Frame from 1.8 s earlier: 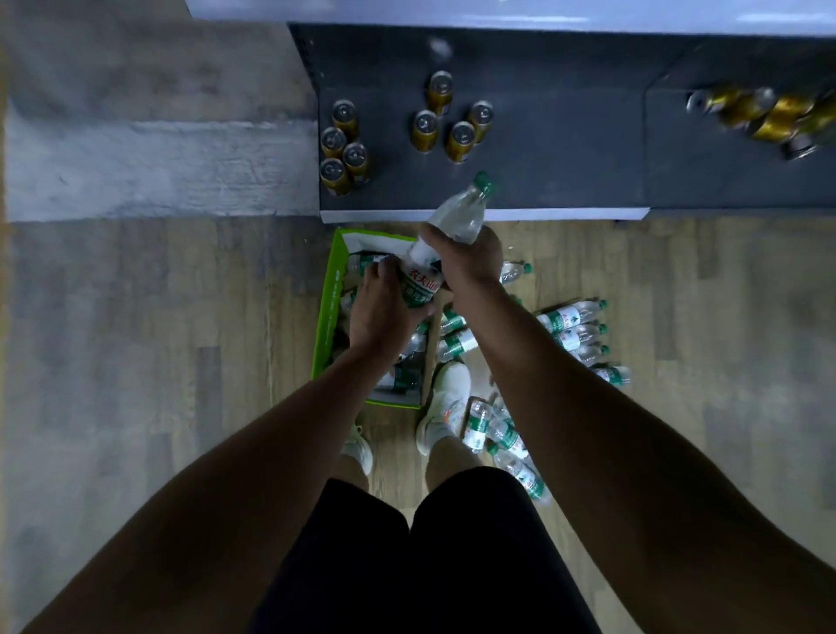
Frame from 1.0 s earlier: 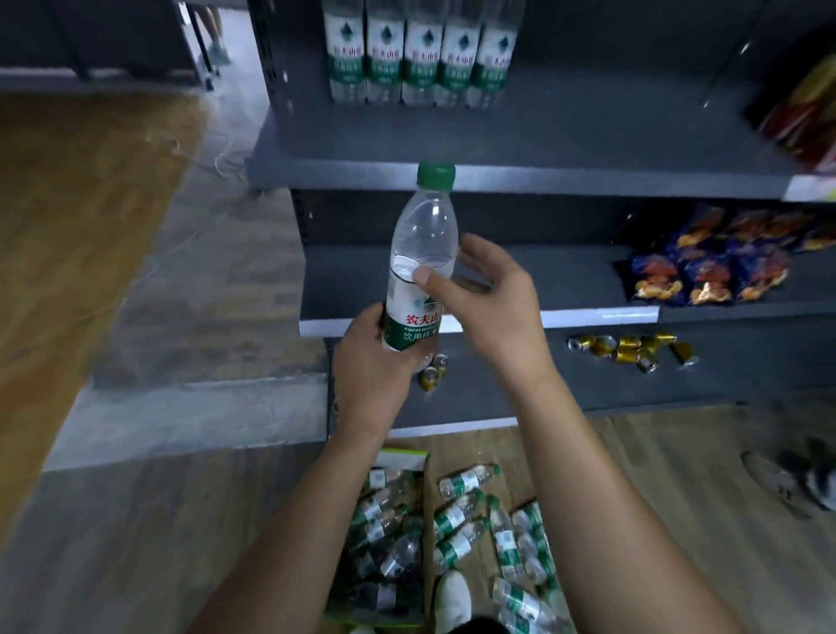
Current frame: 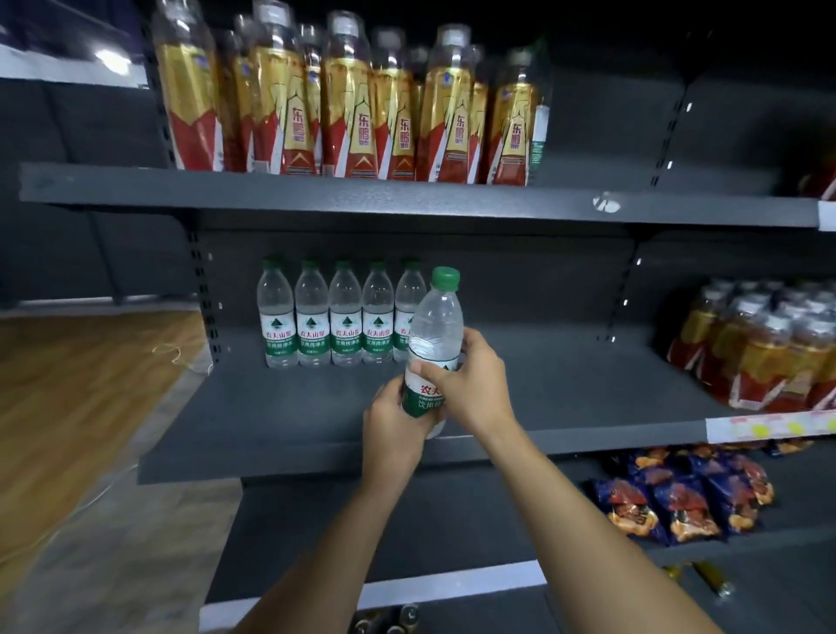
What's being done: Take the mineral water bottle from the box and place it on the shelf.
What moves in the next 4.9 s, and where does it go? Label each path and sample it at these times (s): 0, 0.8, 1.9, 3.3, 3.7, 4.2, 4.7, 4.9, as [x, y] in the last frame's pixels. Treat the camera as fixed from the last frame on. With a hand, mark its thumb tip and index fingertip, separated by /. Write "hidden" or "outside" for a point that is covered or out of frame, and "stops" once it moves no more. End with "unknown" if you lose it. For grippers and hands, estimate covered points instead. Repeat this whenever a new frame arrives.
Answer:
clear water bottle with green cap: [431, 346] [450, 342] [438, 317] stops
left hand: [453, 406]/[430, 381] [455, 378]/[446, 361] [435, 360]/[423, 352] [404, 393]/[391, 367] [285, 560]/[282, 530] outside outside outside
right hand: [414, 365]/[439, 332] [443, 343]/[463, 322] [429, 318]/[449, 316] [419, 378]/[437, 359] [329, 526]/[336, 511] outside outside outside

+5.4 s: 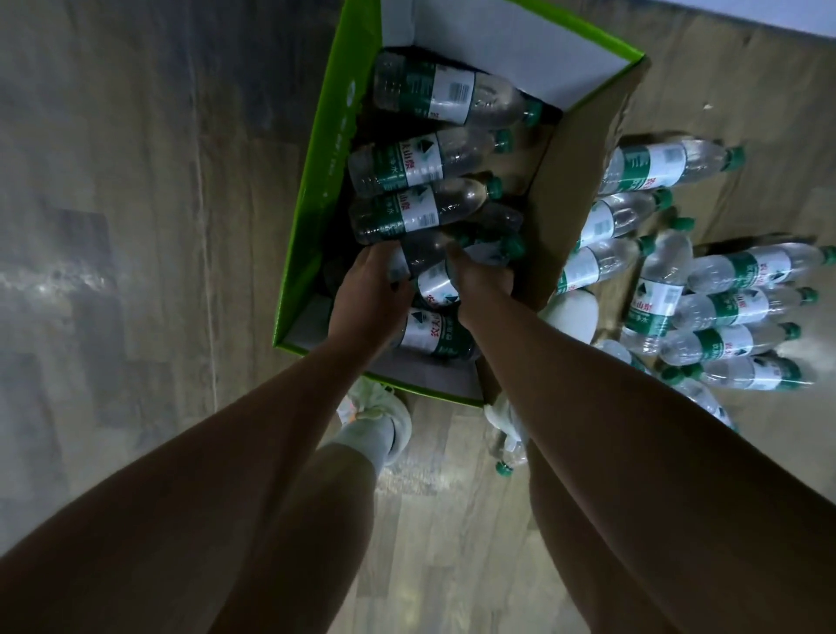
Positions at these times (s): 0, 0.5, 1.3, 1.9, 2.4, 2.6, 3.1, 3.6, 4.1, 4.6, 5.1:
clear water bottle with green cap: [457, 272] [467, 279] [503, 251] hidden hidden hidden hidden hidden hidden hidden hidden
left hand: [405, 278]/[399, 248] [409, 304]/[405, 264] [511, 355]/[484, 307] [739, 535]/[561, 314] unknown
right hand: [445, 223]/[490, 273] [463, 271]/[508, 263] [522, 257]/[535, 218] unknown

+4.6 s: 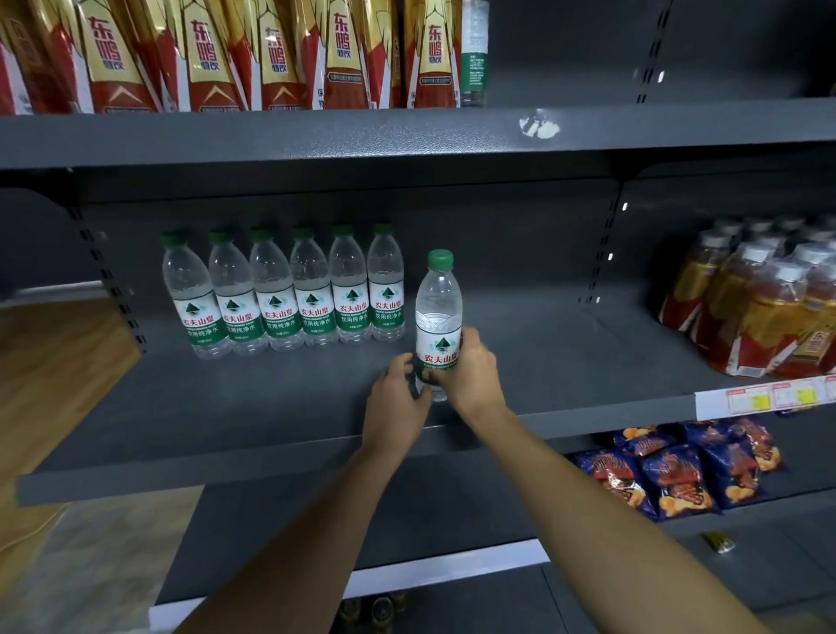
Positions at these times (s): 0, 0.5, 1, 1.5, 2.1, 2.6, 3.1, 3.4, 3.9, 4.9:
clear water bottle with green cap: [438, 324] [432, 304] [422, 288] [420, 279] [420, 279] [427, 285] stops
left hand: [427, 387]/[415, 357] [416, 377]/[399, 347] [409, 357]/[401, 329] [409, 353]/[406, 328] [401, 353]/[393, 323] [363, 383]/[354, 350] [209, 545]/[224, 505] outside outside outside
right hand: [422, 376]/[448, 341] [424, 350]/[442, 324] [421, 330]/[436, 307] [416, 318]/[430, 296] [408, 318]/[432, 309] [375, 356]/[394, 343] [260, 524]/[282, 508] outside outside outside

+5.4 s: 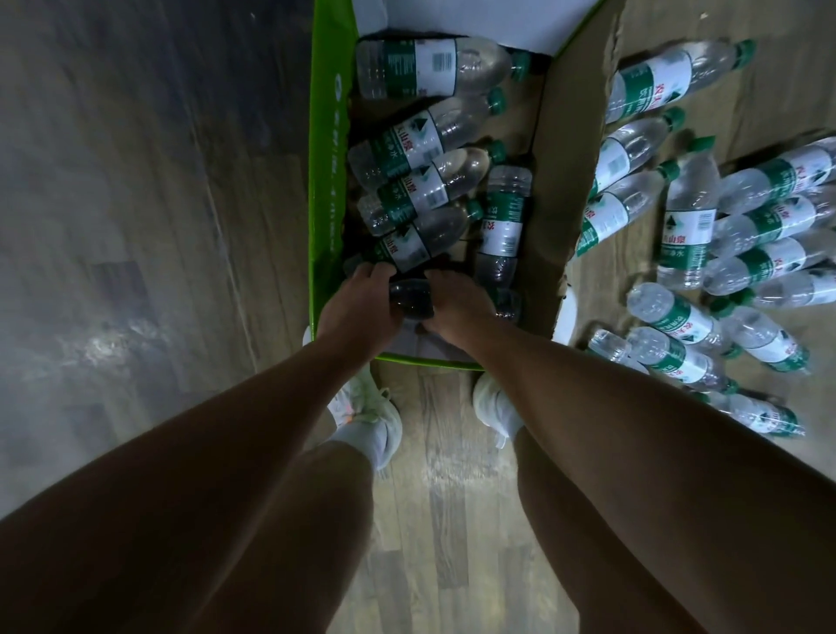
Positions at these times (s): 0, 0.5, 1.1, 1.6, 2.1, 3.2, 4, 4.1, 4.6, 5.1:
clear water bottle with green cap: [425, 298] [427, 271] [470, 198] [453, 119] hidden hidden hidden hidden hidden hidden
left hand: [394, 303]/[392, 272] [381, 317]/[378, 283] [505, 340]/[439, 273] [492, 373]/[407, 274] unknown
right hand: [418, 330]/[428, 280] [426, 307]/[441, 261] [431, 201]/[491, 170] [390, 129]/[511, 75] unknown

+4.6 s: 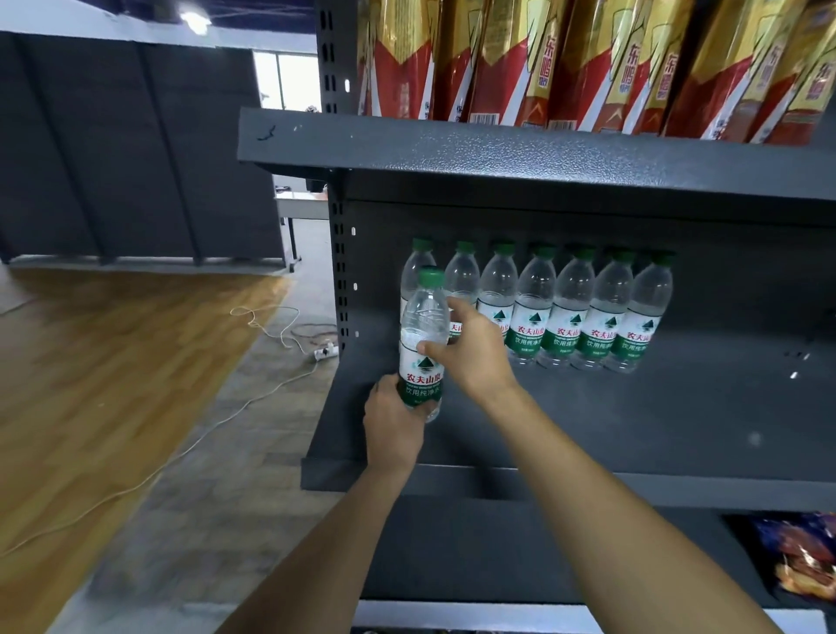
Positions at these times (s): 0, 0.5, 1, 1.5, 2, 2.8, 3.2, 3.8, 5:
clear water bottle with green cap: [423, 342] [421, 322] stops
left hand: [436, 401]/[410, 384] [430, 374]/[410, 361] [431, 368]/[407, 355] [441, 402]/[418, 379] [426, 546]/[411, 515] outside outside outside outside
right hand: [419, 349]/[437, 303] [418, 331]/[436, 287] [420, 324]/[437, 283] [446, 348]/[470, 331] [453, 490]/[474, 456] outside outside outside outside

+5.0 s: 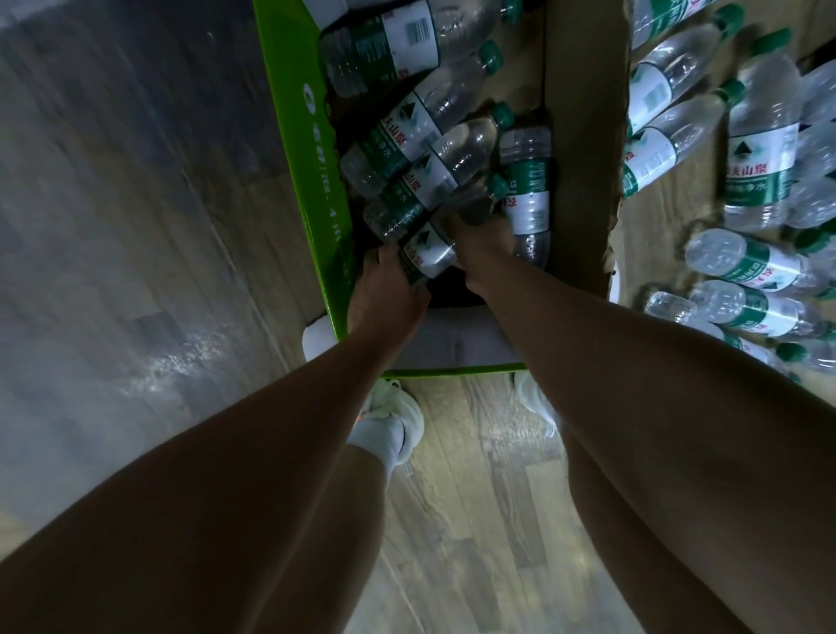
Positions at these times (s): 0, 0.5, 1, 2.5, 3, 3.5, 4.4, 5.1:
clear water bottle with green cap: [441, 237] [463, 218] [486, 258] hidden hidden hidden hidden hidden
left hand: [422, 286]/[395, 243] [464, 316]/[429, 265] [485, 385]/[419, 329] unknown
right hand: [440, 216]/[458, 220] [461, 198]/[472, 197] [469, 196]/[516, 236] unknown

